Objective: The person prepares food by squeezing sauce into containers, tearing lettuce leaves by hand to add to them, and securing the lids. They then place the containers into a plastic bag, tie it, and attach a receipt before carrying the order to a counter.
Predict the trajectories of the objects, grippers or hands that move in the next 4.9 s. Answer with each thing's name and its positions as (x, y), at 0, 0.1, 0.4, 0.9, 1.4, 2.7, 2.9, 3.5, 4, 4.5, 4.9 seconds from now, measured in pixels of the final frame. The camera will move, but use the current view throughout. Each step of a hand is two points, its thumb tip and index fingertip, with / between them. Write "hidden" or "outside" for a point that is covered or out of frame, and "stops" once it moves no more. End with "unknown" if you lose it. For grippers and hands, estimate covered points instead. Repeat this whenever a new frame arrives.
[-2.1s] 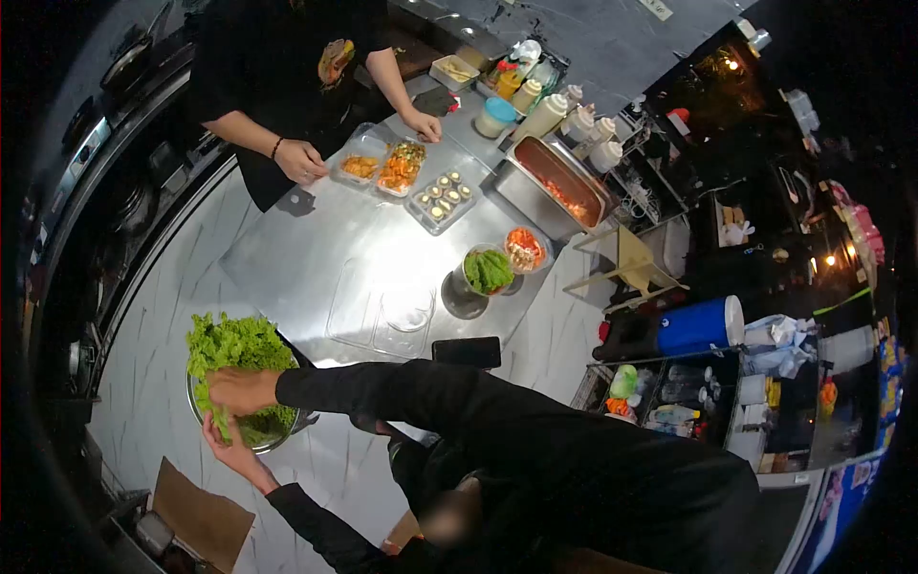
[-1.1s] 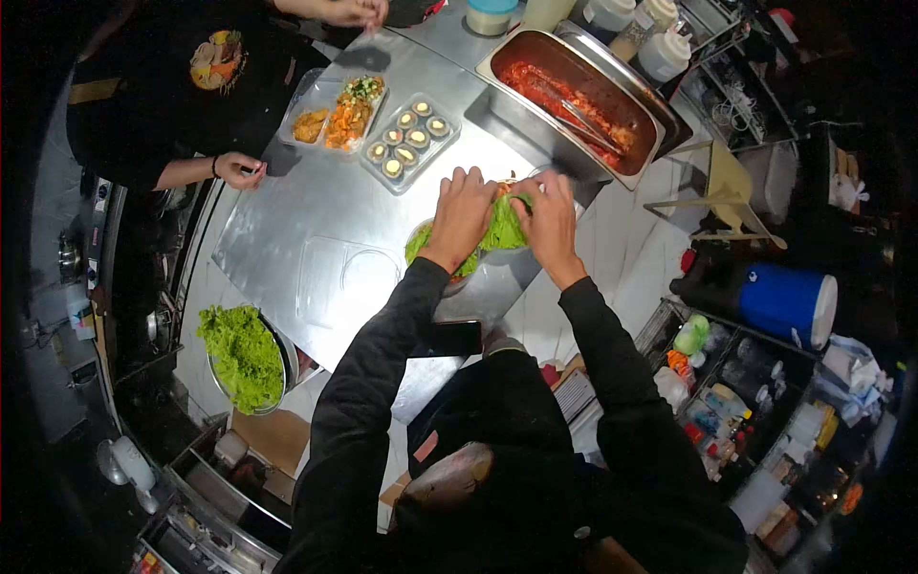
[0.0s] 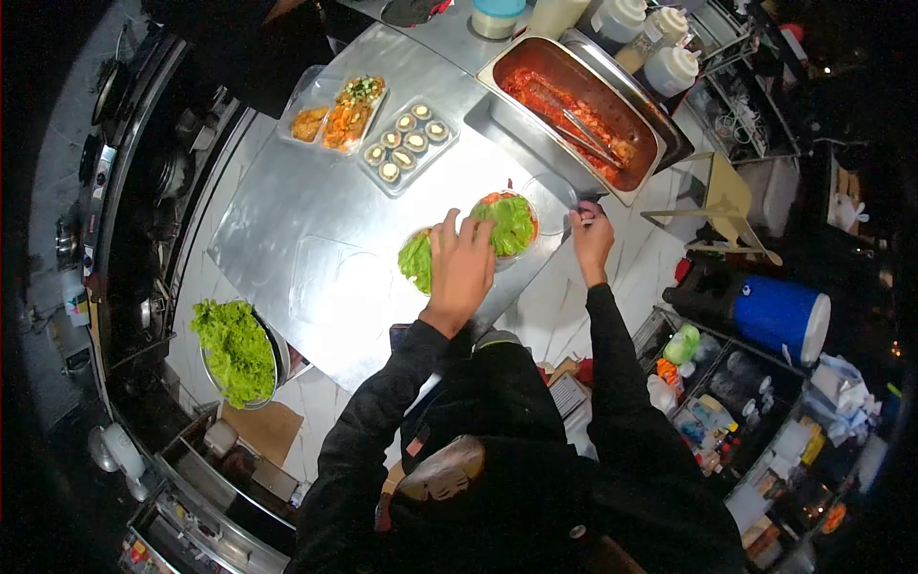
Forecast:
round clear plastic lid: (546, 205) (548, 208) (550, 216) (506, 227) (497, 223) (514, 213) (514, 214) (512, 221) (504, 220) (511, 222) (511, 221)
left hand: (489, 249)/(489, 221) (486, 253)/(486, 225) (490, 270)/(490, 236) (483, 293)/(486, 257) (469, 301)/(477, 269) (487, 216)/(475, 217) (487, 225)/(468, 227) (491, 238)/(487, 202) (485, 244)/(489, 191) (489, 244)/(511, 186) (488, 240)/(512, 189)
right hand: (576, 212)/(581, 212) (574, 213)/(581, 216) (576, 223)/(576, 219) (508, 263)/(514, 248) (493, 270)/(468, 203) (496, 223)/(490, 187) (496, 223)/(492, 186) (487, 248)/(494, 191) (486, 247)/(489, 187) (503, 229)/(514, 177) (509, 230)/(512, 180)

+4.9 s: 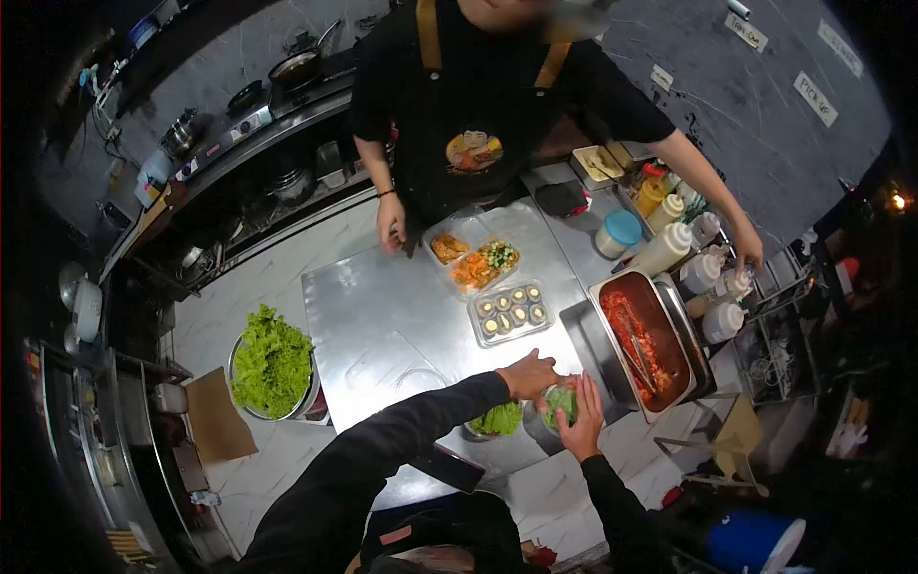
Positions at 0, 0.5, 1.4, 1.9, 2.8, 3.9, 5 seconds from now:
round clear plastic lid: (420, 387) (420, 387) (391, 412) (489, 408) (495, 402) (489, 394) (490, 395)
left hand: (540, 412)/(574, 382) (518, 456)/(530, 432) (303, 473)/(303, 464) (395, 449)/(399, 436) (472, 383)/(467, 388) (468, 385)/(479, 378) (472, 391)/(481, 379)
right hand: (560, 410)/(580, 376) (563, 410)/(576, 384) (368, 436)/(353, 384) (468, 436)/(488, 388) (461, 411)/(475, 378) (483, 401)/(493, 371) (486, 403)/(498, 375)

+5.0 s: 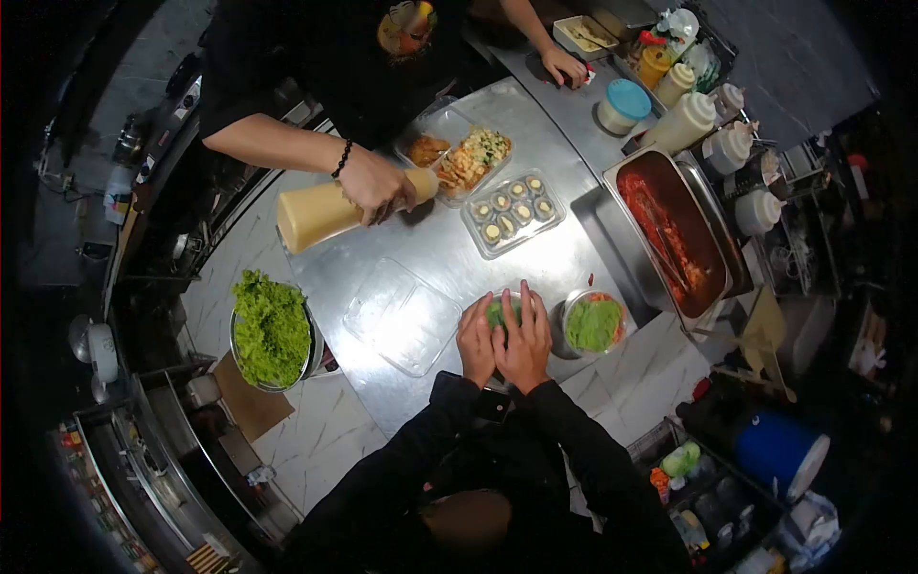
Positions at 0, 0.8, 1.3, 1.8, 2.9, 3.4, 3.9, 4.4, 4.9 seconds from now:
clear food cup with red kimchi topping: (591, 323) (591, 323) (591, 323) (591, 323) (591, 323) (591, 323) (599, 347) (598, 348) (584, 363)
clear food cup with lettuce topping: (503, 317) (503, 317) (503, 317) (503, 317) (503, 317) (503, 317) (513, 362) (513, 362) (513, 341)
torn lettuce leaf: (592, 323) (592, 323) (592, 323) (592, 323) (592, 323) (592, 323) (596, 341) (596, 342) (576, 335)
round clear plastic lid: (594, 321) (594, 321) (594, 321) (594, 321) (594, 321) (594, 321) (596, 341) (597, 340) (577, 334)
round clear plastic lid: (503, 314) (497, 326) (495, 329) (511, 326) (498, 345) (498, 345) (514, 361) (512, 363) (512, 355)
black smartphone: (491, 406) (475, 396) (461, 395) stops
left hand: (480, 316)/(489, 298) (418, 425)/(414, 399) (383, 478)/(391, 468) (521, 323)/(505, 294) (537, 335)/(523, 309) (531, 339)/(513, 311) (512, 370)/(486, 369) (511, 373)/(488, 368) (500, 405)/(487, 389)
right hand: (499, 328)/(507, 293) (460, 344)/(463, 308) (463, 347)/(461, 322) (533, 334)/(552, 284) (564, 354)/(553, 318) (570, 354)/(565, 312) (615, 347)/(614, 336) (615, 346)/(612, 336) (635, 362)/(631, 346)

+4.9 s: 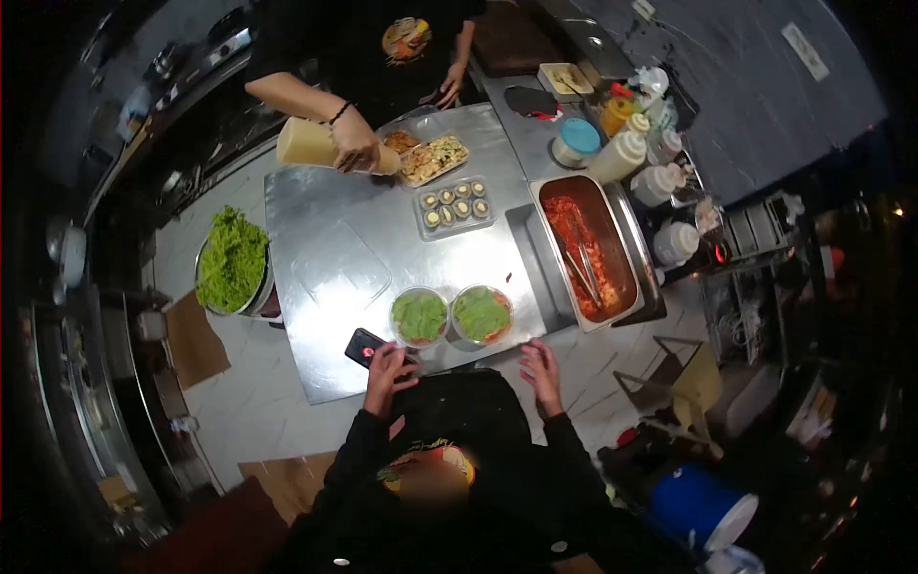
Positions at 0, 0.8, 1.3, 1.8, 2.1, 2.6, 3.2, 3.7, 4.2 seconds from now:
white plastic bag: hidden hidden hidden hidden hidden outside outside (688, 562) (667, 536)
left hand: (400, 355)/(394, 344) (406, 434)/(400, 438) (462, 427)/(448, 434) (581, 391)/(577, 391) (671, 365)/(665, 361) (708, 449)/(704, 447) (687, 517)/(682, 514) (709, 548)/(701, 550) (647, 547)/(627, 542)
right hand: (531, 351)/(533, 340) (489, 470)/(497, 461) (541, 493)/(538, 489) (587, 488)/(596, 484) (671, 509)/(673, 517) outside outside (715, 521)/(713, 527) (676, 559)/(661, 573)

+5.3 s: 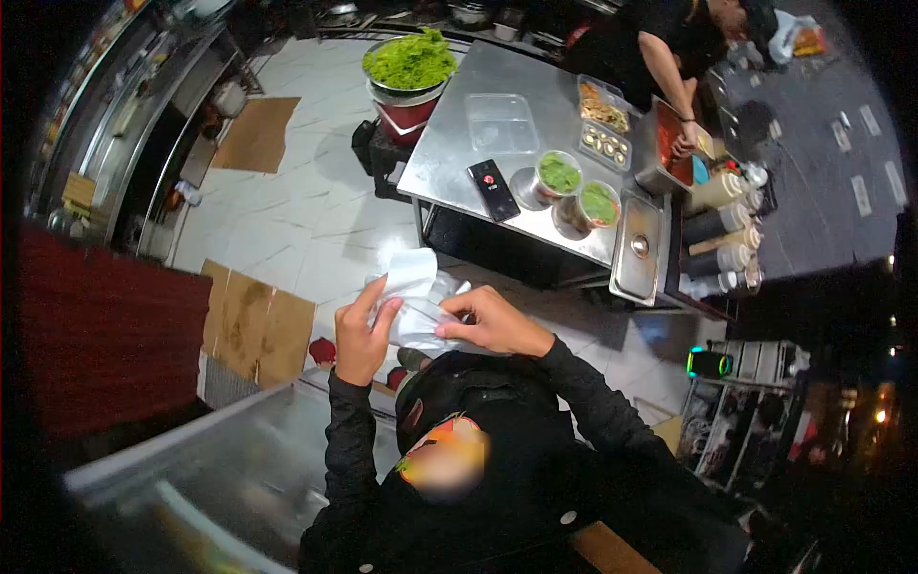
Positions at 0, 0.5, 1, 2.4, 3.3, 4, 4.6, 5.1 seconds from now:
clear food cup with red kimchi topping: (594, 207) (594, 207) (594, 207) (594, 207) (594, 207) (594, 207) (598, 199) (551, 121)
torn lettuce leaf: (598, 202) (598, 202) (598, 202) (598, 202) (598, 202) (598, 202) (597, 199) (567, 126)
round clear plastic lid: (598, 202) (598, 202) (598, 202) (598, 202) (598, 202) (598, 202) (600, 199) (571, 124)
white plastic bag: (417, 300) (485, 306) (526, 280) (433, 267) (403, 275) (424, 257) (482, 203) (462, 166)
left hand: (400, 301)/(387, 275) (464, 316)/(461, 308) (483, 235)/(490, 241) (388, 252)/(399, 249) (353, 275)/(357, 270) (350, 249)/(357, 243) (411, 211)/(406, 179) (410, 169)/(407, 145)
right hand: (439, 334)/(449, 325) (466, 304)/(467, 304) (573, 308)/(579, 304) (491, 264)/(489, 255) (462, 279)/(454, 274) (486, 260)/(483, 257) (591, 218)/(595, 176) (556, 148)/(565, 94)

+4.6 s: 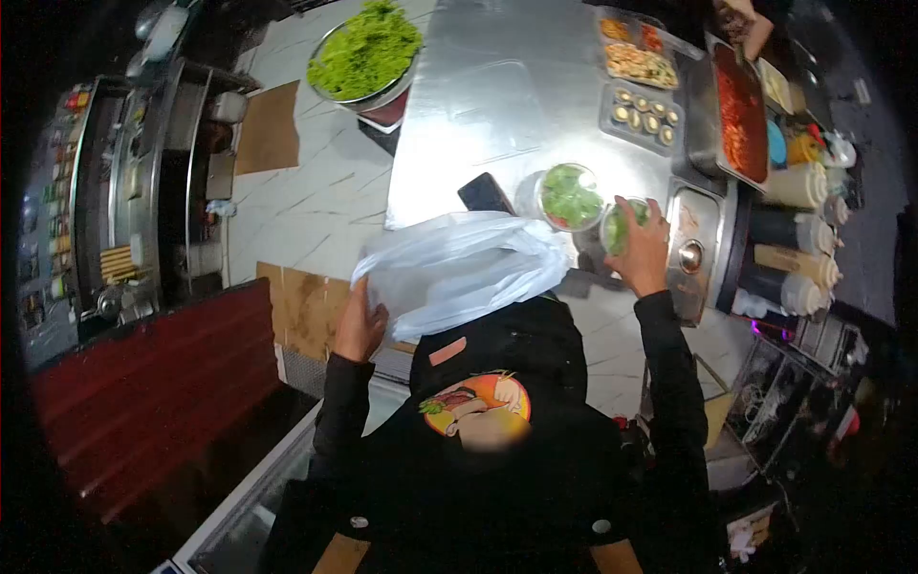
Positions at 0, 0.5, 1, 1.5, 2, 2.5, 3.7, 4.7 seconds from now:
clear food cup with red kimchi topping: (625, 232) (501, 224) (366, 167) (380, 144) (380, 144) (380, 144) (446, 84) hidden
clear food cup with lettuce topping: (568, 197) (568, 197) (568, 197) (554, 189) (478, 180) (391, 192) (435, 106) (437, 123)
torn lettuce leaf: (625, 228) (524, 228) (362, 164) (379, 141) (379, 141) (379, 141) (444, 82) hidden
round clear plastic lid: (630, 228) (532, 223) (364, 163) (378, 140) (378, 140) (378, 140) (445, 81) hidden
round clear plastic lid: (571, 195) (571, 195) (571, 195) (563, 186) (491, 176) (386, 188) (433, 102) (436, 119)
white plastic bag: (462, 270) (429, 225) (361, 195) (368, 170) (370, 177) (378, 173) (437, 93) (441, 117)
left hand: (377, 310)/(363, 272) (369, 247)/(359, 213) (322, 214)/(317, 180) (330, 201)/(323, 157) (335, 207)/(329, 164) (336, 215)/(332, 174) (370, 91)/(378, 49) (325, 114)/(328, 65)
right hand: (614, 259)/(620, 200) (509, 274)/(515, 169) (360, 198)/(354, 145) (481, 166)/(501, 114) (392, 194)/(391, 107) (355, 199)/(323, 163) (561, 72)/(554, 71) (824, 296)/(826, 297)

